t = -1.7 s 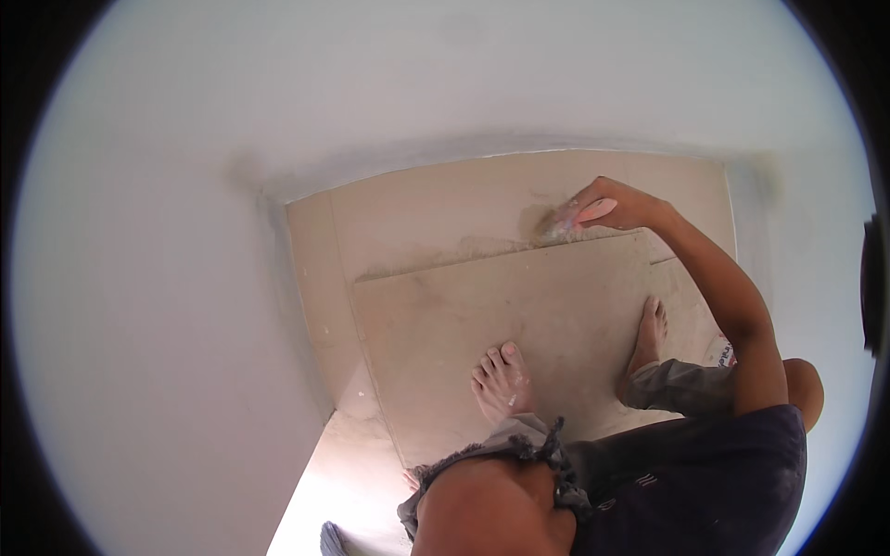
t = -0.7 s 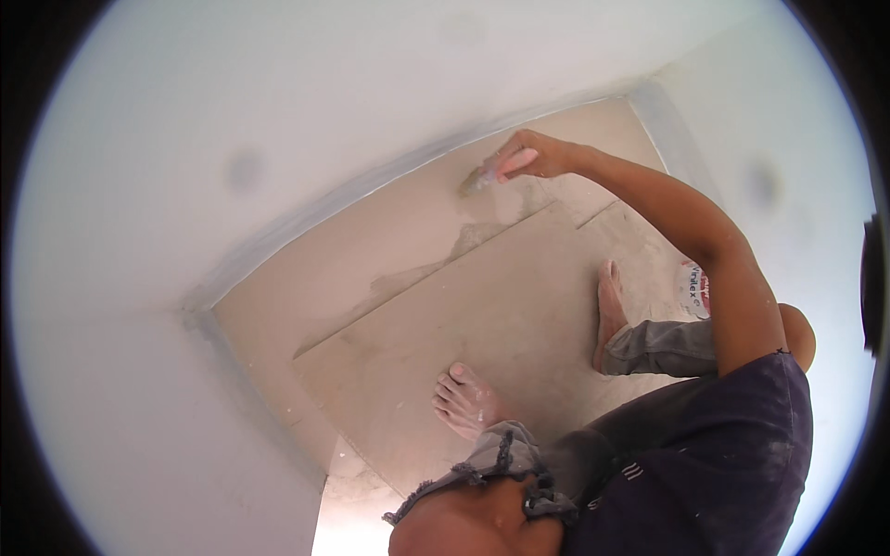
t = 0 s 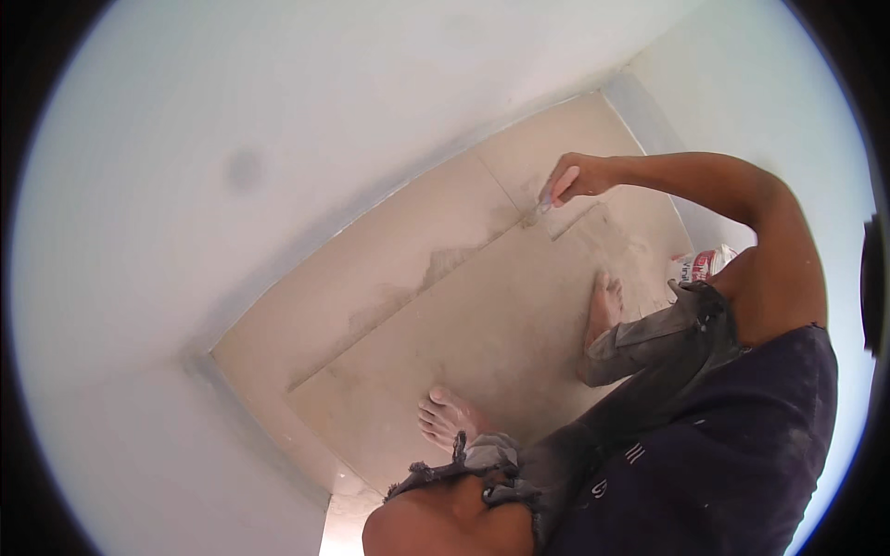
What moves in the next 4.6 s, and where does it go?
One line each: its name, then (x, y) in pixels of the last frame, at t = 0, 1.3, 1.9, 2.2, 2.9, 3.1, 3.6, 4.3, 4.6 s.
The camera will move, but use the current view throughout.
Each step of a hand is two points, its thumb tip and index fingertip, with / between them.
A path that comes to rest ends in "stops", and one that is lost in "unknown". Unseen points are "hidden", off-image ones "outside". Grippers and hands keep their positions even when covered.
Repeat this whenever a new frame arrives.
paintbrush with pink-orange handle: (552, 196) (596, 234) (602, 228) (591, 238) (636, 168) (637, 148) (599, 107) (615, 113) (581, 166)
right hand: (559, 198)/(548, 198) (596, 256)/(596, 233) (603, 221)/(601, 231) (594, 230)/(589, 238) (643, 163)/(637, 168) (643, 143)/(637, 145) (606, 120)/(598, 106) (621, 123)/(617, 112) (592, 173)/(582, 160)

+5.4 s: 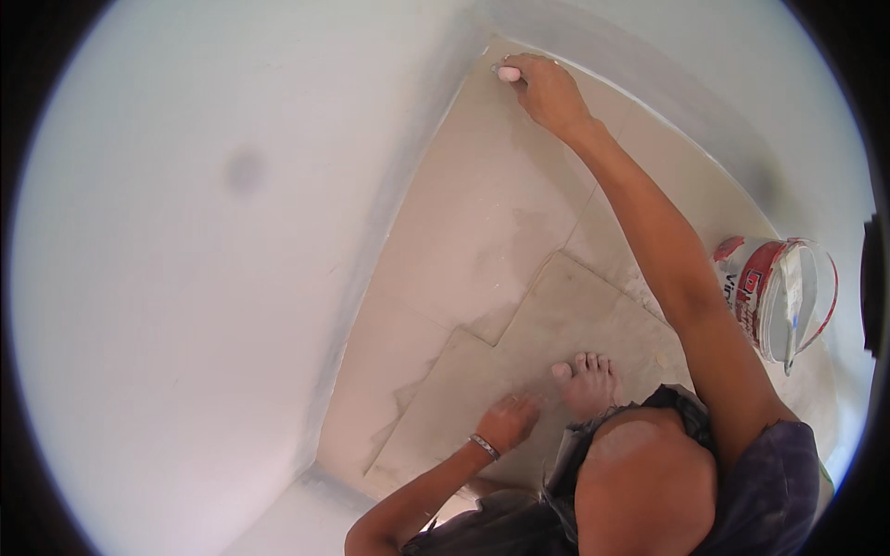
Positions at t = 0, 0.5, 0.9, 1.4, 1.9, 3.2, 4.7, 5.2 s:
paintbrush with pink-orange handle: (503, 71) (458, 243) (496, 237) (474, 242) (423, 282) (468, 414) (432, 435) (464, 432)
white paintbrush with blue mark: (793, 309) (793, 309) (793, 309) (793, 309) (793, 309) (793, 309) (815, 290) (806, 279)
left hand: (535, 420)/(538, 402) (528, 527)/(538, 510) (418, 513)/(433, 506) (419, 542)/(431, 537) (486, 549)/(494, 540) (465, 439)/(456, 427) (421, 438)/(415, 415) (465, 421)/(468, 408)
right hand: (519, 91)/(503, 78) (477, 247)/(451, 249) (515, 244)/(497, 235) (495, 251)/(477, 239) (446, 273)/(420, 268) (479, 409)/(486, 418) (836, 307)/(837, 293) (826, 279)/(824, 276)

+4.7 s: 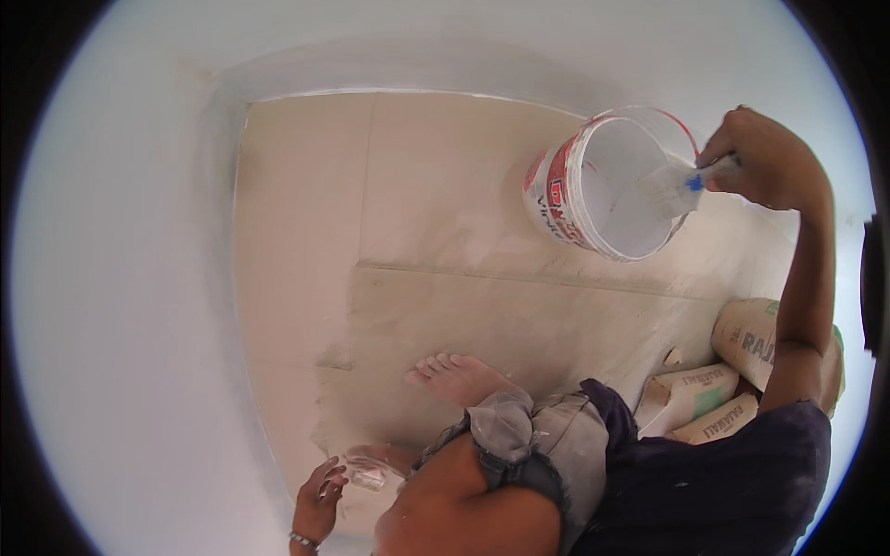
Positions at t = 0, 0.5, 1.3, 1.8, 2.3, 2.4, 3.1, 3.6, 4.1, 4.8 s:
paintbrush with pink-orange handle: (350, 471) (385, 457) (379, 451) stops
white paintbrush with blue mark: (688, 183) (667, 179) (658, 165) (622, 171) (612, 171) (605, 165) (603, 167) (625, 167) (597, 173) (605, 162)
left hand: (341, 477)/(335, 459) (377, 450)/(381, 436) (413, 403)/(407, 429) (390, 397)/(388, 427) stops
right hand: (725, 191)/(722, 173) (693, 166)/(692, 163) (657, 141)/(664, 152) (624, 175)/(630, 167) (611, 183)/(609, 170) (616, 185)/(615, 173) (607, 177)/(608, 165) (622, 167)/(628, 155) (605, 192)/(609, 178) (620, 189)/(624, 176)

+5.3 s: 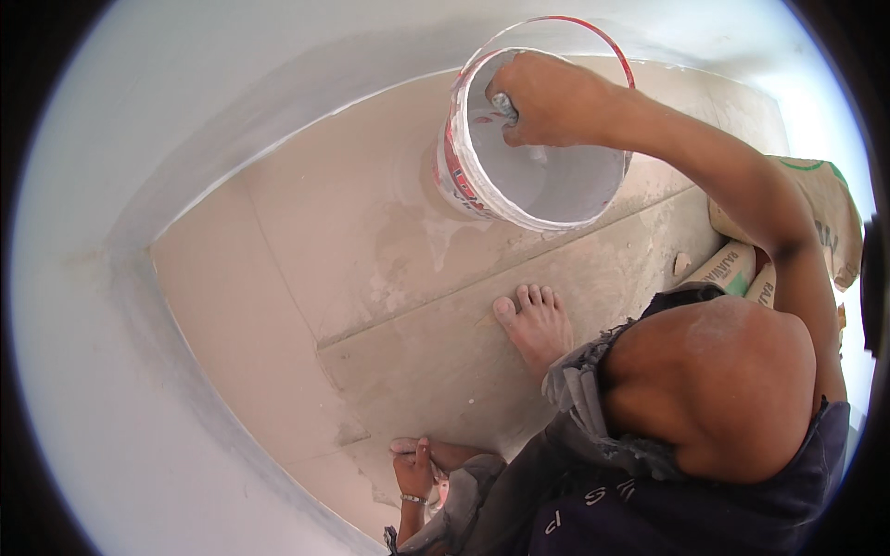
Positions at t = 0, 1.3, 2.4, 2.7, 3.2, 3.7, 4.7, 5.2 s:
white paintbrush with blue mark: (499, 110) (533, 128) (681, 74) (412, 79) (234, 339) (191, 289) (168, 293) (175, 299)
left hand: (424, 439)/(433, 466) (421, 440)/(432, 467) (436, 426)/(446, 448) (428, 420)/(444, 436) (331, 414)/(334, 406) (400, 417)/(393, 410) (476, 424)/(468, 412) (471, 424)/(465, 415)
right hand: (518, 132)/(517, 105) (552, 129)/(526, 121) (647, 66)/(627, 39) outside (249, 343)/(252, 328) (206, 304)/(201, 287) (186, 301)/(184, 290) (196, 305)/(191, 292)

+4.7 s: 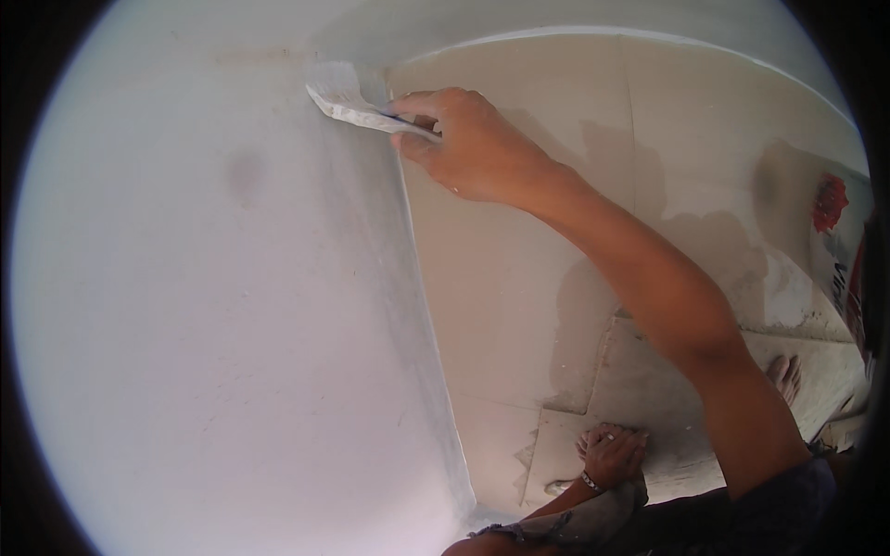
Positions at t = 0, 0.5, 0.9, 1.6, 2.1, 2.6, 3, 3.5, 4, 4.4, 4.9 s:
white paintbrush with blue mark: (370, 118) (384, 131) (434, 202) (411, 75) (389, 180) (391, 190) (400, 287) (392, 172) (406, 76) (373, 81) (388, 69)
right hand: (404, 141)/(400, 123) (427, 155)/(417, 131) (466, 214)/(461, 182) (448, 94)/(442, 66) (446, 206)/(413, 175) (447, 212)/(413, 183) (456, 277)/(426, 263) (449, 208)/(423, 177) (452, 102)/(428, 74) (419, 109)/(403, 78) (432, 84)/(411, 58)

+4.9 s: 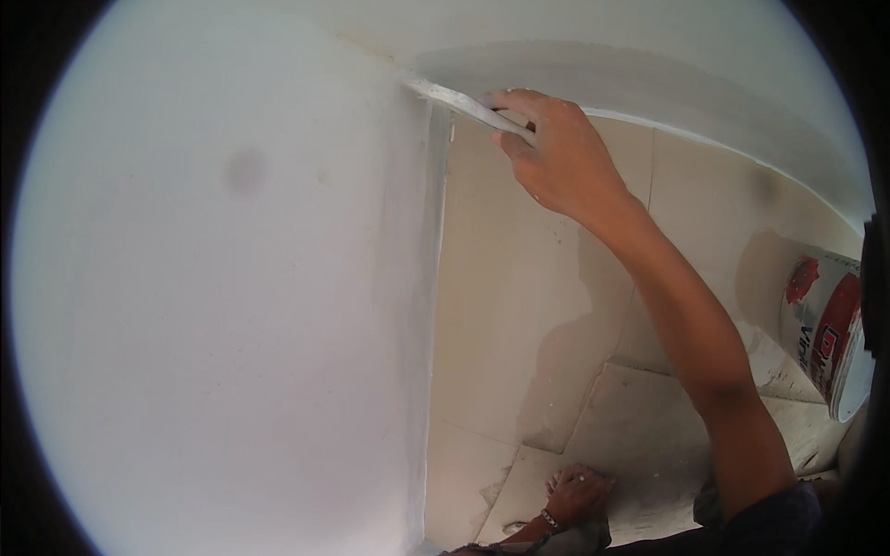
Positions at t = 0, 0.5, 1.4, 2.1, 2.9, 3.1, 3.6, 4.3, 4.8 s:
white paintbrush with blue mark: (473, 108) (461, 279) (483, 256) (460, 263) (449, 116) (445, 258) (474, 115) (483, 411) hidden
left hand: (603, 491)/(608, 480) (606, 492)/(612, 480) (605, 492)/(608, 482) (607, 487)/(613, 477) (607, 479)/(611, 472) (606, 478)/(610, 470) (607, 479)/(612, 469) (609, 477)/(611, 461) (597, 473)/(604, 460)
right hand: (507, 133)/(493, 106) (505, 293)/(481, 258) (513, 280)/(502, 249) (500, 298)/(486, 267) (475, 158)/(471, 123) (481, 284)/(470, 252) (500, 152)/(494, 116) (526, 429)/(520, 388) unknown

